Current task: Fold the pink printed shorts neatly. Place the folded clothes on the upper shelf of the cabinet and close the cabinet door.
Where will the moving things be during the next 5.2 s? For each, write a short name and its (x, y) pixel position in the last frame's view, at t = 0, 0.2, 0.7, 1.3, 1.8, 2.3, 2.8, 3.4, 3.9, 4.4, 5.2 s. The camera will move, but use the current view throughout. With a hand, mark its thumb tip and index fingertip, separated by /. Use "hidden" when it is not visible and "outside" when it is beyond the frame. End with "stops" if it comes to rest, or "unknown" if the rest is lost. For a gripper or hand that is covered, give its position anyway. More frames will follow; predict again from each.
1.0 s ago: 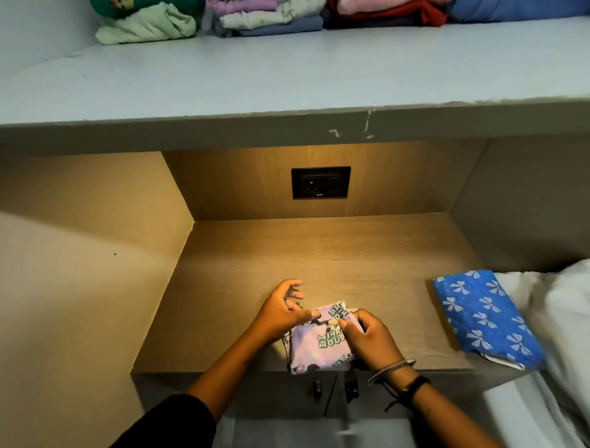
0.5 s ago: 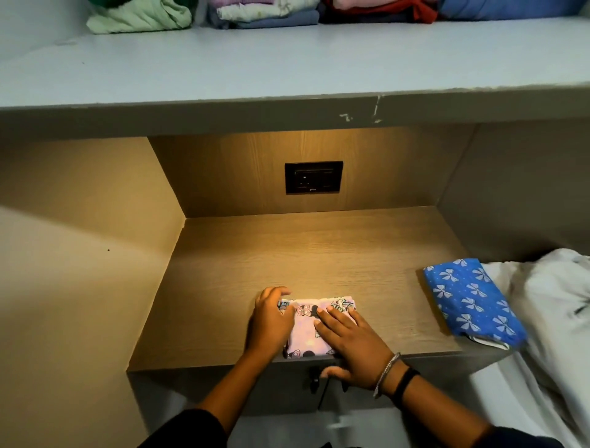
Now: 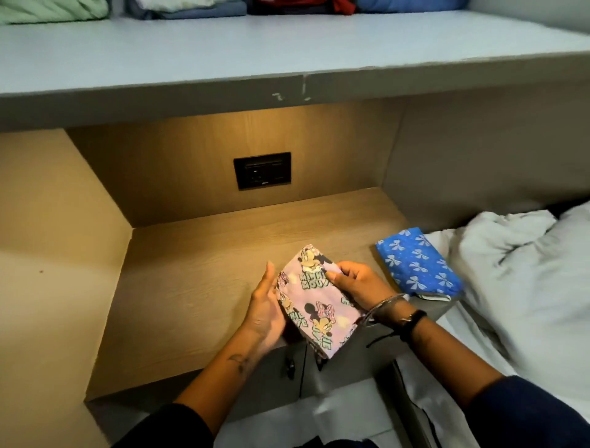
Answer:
pink printed shorts: (316, 300) (364, 280) (416, 257) (423, 297) outside outside outside outside outside outside hidden
blue bow-patterned folded cloth: (418, 264) (418, 264) (418, 264) (440, 339) outside outside outside outside hidden hidden hidden
left hand: (277, 264)/(303, 271) (361, 271)/(366, 265) (412, 253)/(386, 255) (427, 285)/(436, 295) outside outside outside unknown
right hand: (326, 275)/(325, 281) (377, 258)/(368, 261) (420, 248)/(429, 256) (423, 289)/(411, 294) outside outside outside unknown

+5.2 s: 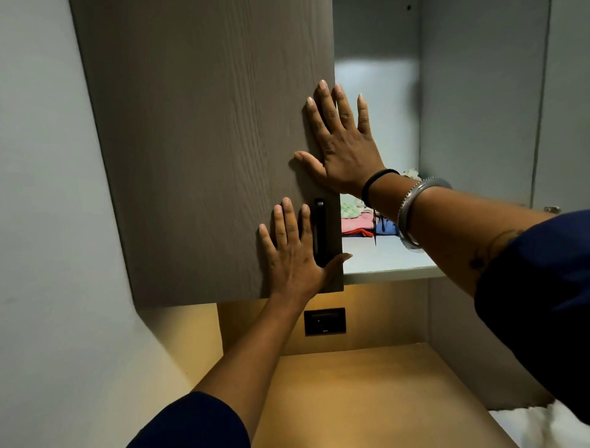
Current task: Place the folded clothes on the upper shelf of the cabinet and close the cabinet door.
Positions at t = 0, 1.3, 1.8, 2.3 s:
gray-brown wooden cabinet door: (217, 148) (258, 76) stops
gray-brown wooden cabinet door: (568, 111) outside (517, 85) (444, 148)
right hand: (298, 152)/(311, 102) outside (498, 280)/(524, 221) (354, 245)/(382, 209)

